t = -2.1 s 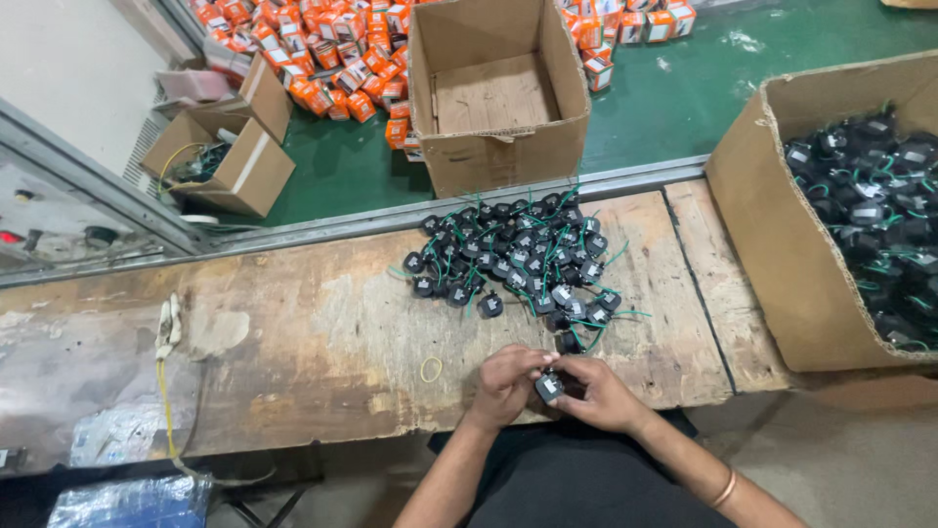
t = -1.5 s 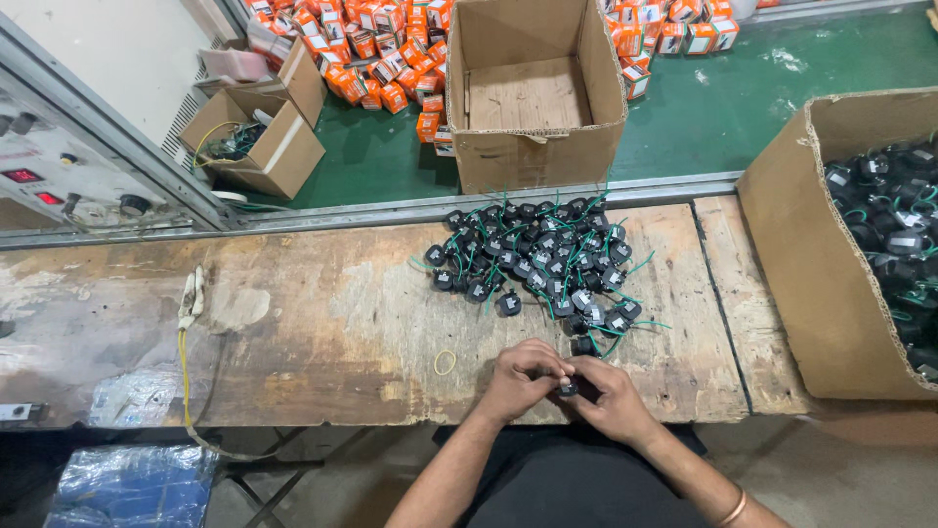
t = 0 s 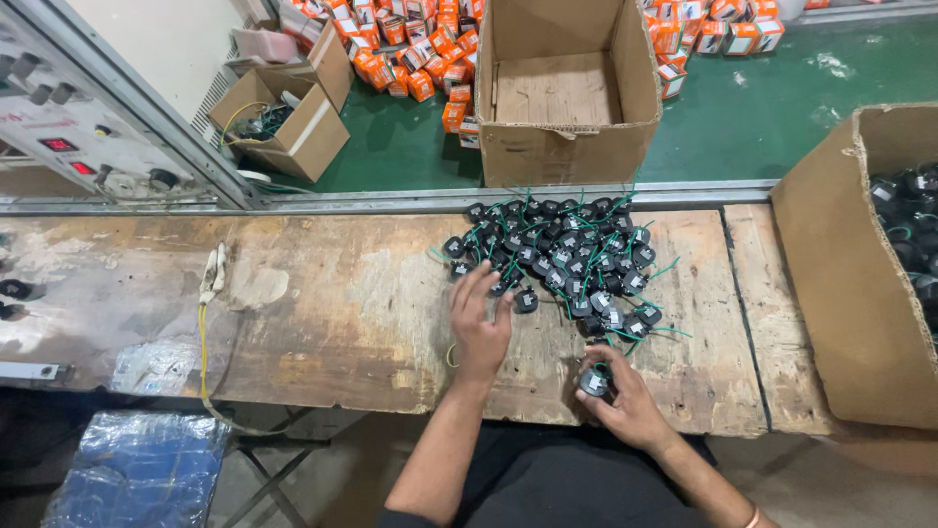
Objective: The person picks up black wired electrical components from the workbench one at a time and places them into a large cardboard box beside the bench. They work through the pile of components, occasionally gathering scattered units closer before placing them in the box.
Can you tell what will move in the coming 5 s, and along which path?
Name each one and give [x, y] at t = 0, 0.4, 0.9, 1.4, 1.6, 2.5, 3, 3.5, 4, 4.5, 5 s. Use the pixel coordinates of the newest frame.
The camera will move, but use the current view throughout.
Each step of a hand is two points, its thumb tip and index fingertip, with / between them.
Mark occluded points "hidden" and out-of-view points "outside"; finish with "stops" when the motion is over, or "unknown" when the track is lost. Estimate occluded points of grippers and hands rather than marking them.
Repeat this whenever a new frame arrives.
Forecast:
bunch of black wired components: [595, 381] [586, 396] [592, 389] [590, 383] [592, 389] [594, 384] [590, 392] [601, 385] [586, 383] [583, 398] [588, 400]
black wired component: [497, 287] [502, 296] [508, 306] [523, 338] hidden hidden hidden hidden hidden hidden hidden
black wired component: hidden hidden hidden hidden [505, 263] [505, 263] [497, 285] [489, 307] [570, 377] hidden hidden
black wired component: hidden hidden hidden [516, 292] [516, 292] [516, 292] [518, 307] stops
left hand: [516, 300]/[503, 279] [508, 306]/[507, 289] [510, 315]/[509, 296] [532, 324]/[529, 316] [580, 373]/[579, 359] [553, 341]/[544, 327] [523, 316]/[517, 300] [497, 299]/[495, 291] [567, 353]/[572, 354] [566, 365]/[576, 360] [591, 387]/[576, 375]
right hand: [582, 396]/[588, 354] [575, 401]/[565, 382] [580, 398]/[571, 381] [576, 397]/[573, 357] [573, 397]/[572, 357] [580, 397]/[583, 374] [581, 399]/[569, 376] [584, 388]/[575, 368] [572, 399]/[573, 359] [572, 419]/[571, 376] [578, 416]/[576, 382]

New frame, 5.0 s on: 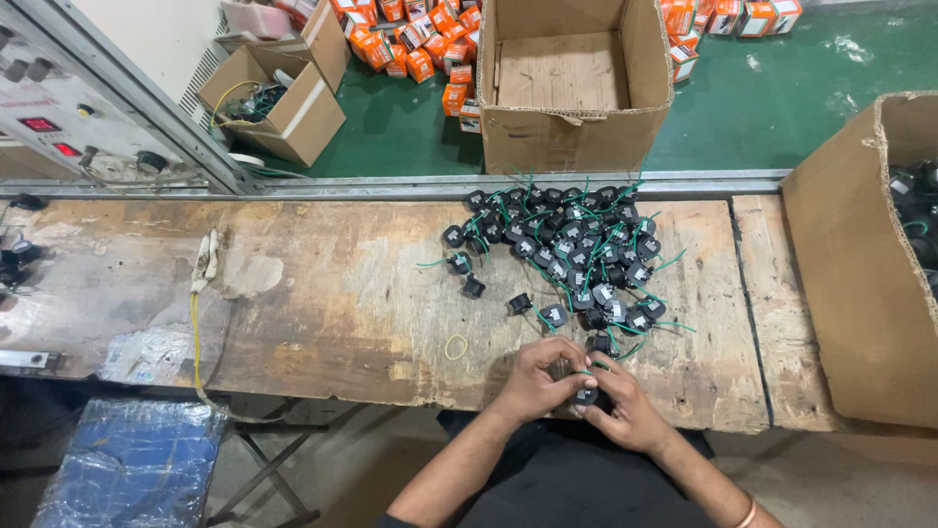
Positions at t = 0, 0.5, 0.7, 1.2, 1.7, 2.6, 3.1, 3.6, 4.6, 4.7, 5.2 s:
bunch of black wired components: [589, 395] [603, 398] [609, 400] [607, 394] [602, 392] [807, 384] hidden hidden hidden hidden hidden
black wired component: [519, 304] [522, 314] [524, 318] [585, 385] [588, 385] hidden hidden hidden hidden hidden hidden
bunch of black components with green wires: [554, 315] [554, 315] [554, 315] [554, 315] [554, 315] [554, 315] [554, 315] [555, 322] [577, 384] [583, 384] [587, 384]
left hand: [594, 381]/[578, 369] [538, 328]/[529, 300] [527, 324]/[527, 308] [581, 377]/[595, 364] [577, 390]/[573, 379] [553, 334]/[552, 340] [556, 331]/[554, 333] [568, 339]/[547, 296] [582, 360]/[587, 357] [576, 369]/[574, 364] [581, 335]/[564, 329]
right hand: [579, 410]/[578, 376] [576, 415]/[589, 397] [577, 415]/[594, 397] [574, 399]/[582, 365] [579, 401]/[578, 366] [772, 375]/[793, 343] outside outside [563, 397]/[561, 363] [566, 395]/[571, 362] [575, 392]/[578, 366]

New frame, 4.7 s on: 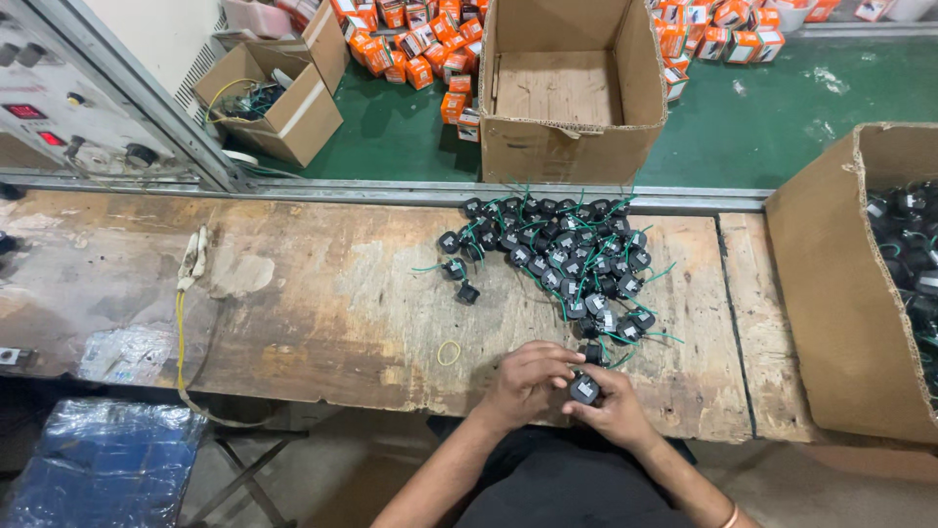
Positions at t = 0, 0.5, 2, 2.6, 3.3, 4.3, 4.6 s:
black wired component: [519, 255] [519, 255] [577, 369] hidden hidden hidden hidden
black wired component: [467, 295] [467, 295] [467, 295] [467, 295] [464, 305] [577, 392] hidden
left hand: [568, 377]/[567, 372] [573, 344]/[557, 337] [571, 342]/[572, 327] [577, 372]/[565, 362] [474, 303]/[459, 287] [566, 390]/[570, 380] [570, 392]/[555, 382]
right hand: [556, 403]/[562, 371] [565, 400]/[568, 375] [561, 399]/[565, 348] [569, 402]/[566, 367] [568, 402]/[555, 377] stops

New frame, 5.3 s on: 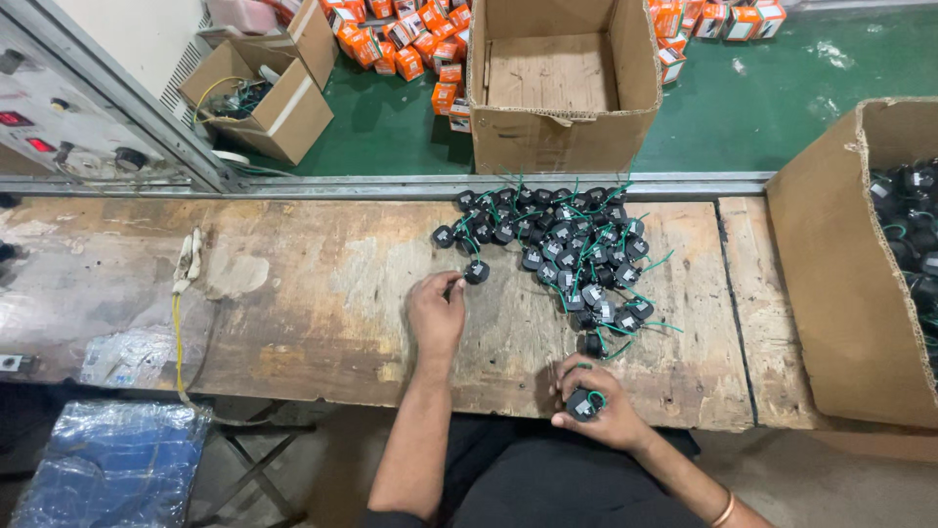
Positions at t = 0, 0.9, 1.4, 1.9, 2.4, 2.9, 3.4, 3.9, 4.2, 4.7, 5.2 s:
bunch of black components with green wires: [583, 403] [592, 384] [591, 391] [588, 393] [601, 391] [602, 391] [605, 389] [606, 382] stops
black wired component: [476, 271] [544, 364] [571, 388] [571, 395] hidden hidden hidden hidden hidden hidden hidden
black wired component: [466, 245] [466, 245] [466, 245] [466, 245] [473, 255] [479, 286] [471, 299] [590, 373] hidden hidden hidden
left hand: [460, 281]/[452, 271] [540, 345]/[542, 339] [569, 377]/[570, 368] [566, 367]/[557, 349] [491, 279]/[475, 255] [494, 283]/[479, 274] [468, 290]/[450, 261] [584, 363]/[594, 357] [581, 372]/[585, 369] [589, 381]/[568, 373] [457, 253]/[426, 223]
right hand: [552, 421]/[571, 401] [560, 400]/[563, 351] [559, 402]/[564, 368] [566, 409]/[566, 377] [587, 413]/[568, 391] [588, 415]/[568, 392] [594, 408]/[575, 387] [593, 385]/[587, 338] [595, 386]/[588, 346] [595, 390]/[589, 354] [598, 391]/[588, 356]

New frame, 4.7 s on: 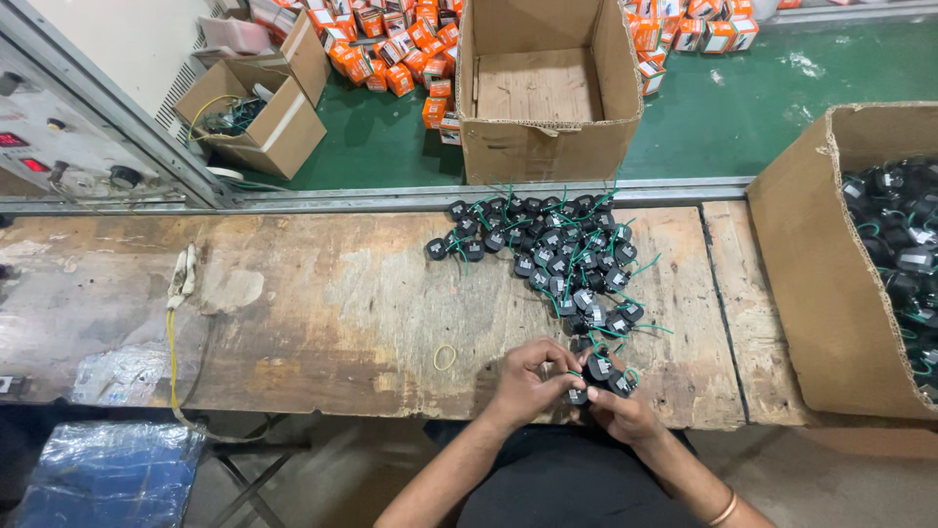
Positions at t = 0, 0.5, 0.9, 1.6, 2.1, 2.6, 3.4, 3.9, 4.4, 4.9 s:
bunch of black components with green wires: [599, 380] [597, 379] [599, 380] [604, 375] [609, 377] [608, 380] [682, 375] hidden hidden hidden
black wired component: [435, 248] [438, 249] [460, 269] [583, 355] hidden hidden hidden hidden hidden hidden
left hand: [583, 383]/[562, 375] [450, 261]/[420, 233] [478, 279]/[458, 245] [588, 365]/[585, 349] [590, 367]/[588, 347] [580, 385]/[569, 375] [520, 329]/[511, 319] [525, 327]/[518, 318] [515, 319]/[493, 290] [486, 232]/[480, 197]
right hand: [590, 392]/[582, 358] [592, 394]/[581, 359] [595, 395]/[583, 360] [589, 397]/[593, 348] [599, 397]/[594, 346] [597, 403]/[601, 357] [660, 402]/[679, 359] [858, 345]/[883, 316] unknown

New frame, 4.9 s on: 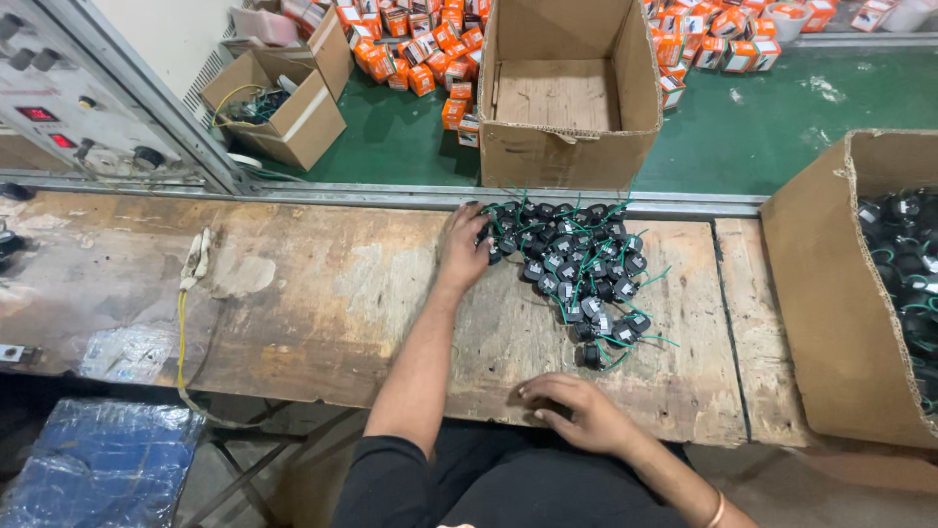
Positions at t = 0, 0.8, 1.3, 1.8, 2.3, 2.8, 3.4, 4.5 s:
black wired component: [475, 214] [468, 234] [464, 247] [450, 249] [457, 247] stops
black wired component: [484, 236] [477, 256] [474, 268] stops
left hand: [498, 235]/[494, 200] [502, 253]/[494, 226] [463, 258]/[451, 231] [461, 242]/[457, 233] [471, 235]/[468, 227] [472, 237]/[469, 228] [442, 237]/[427, 220] [306, 363]/[296, 349]
right hand: [542, 412]/[531, 397] [553, 386]/[550, 363] [553, 389]/[548, 376] [624, 383]/[626, 365] [479, 454]/[479, 441] outside [443, 481]/[418, 474] [520, 428]/[494, 386]

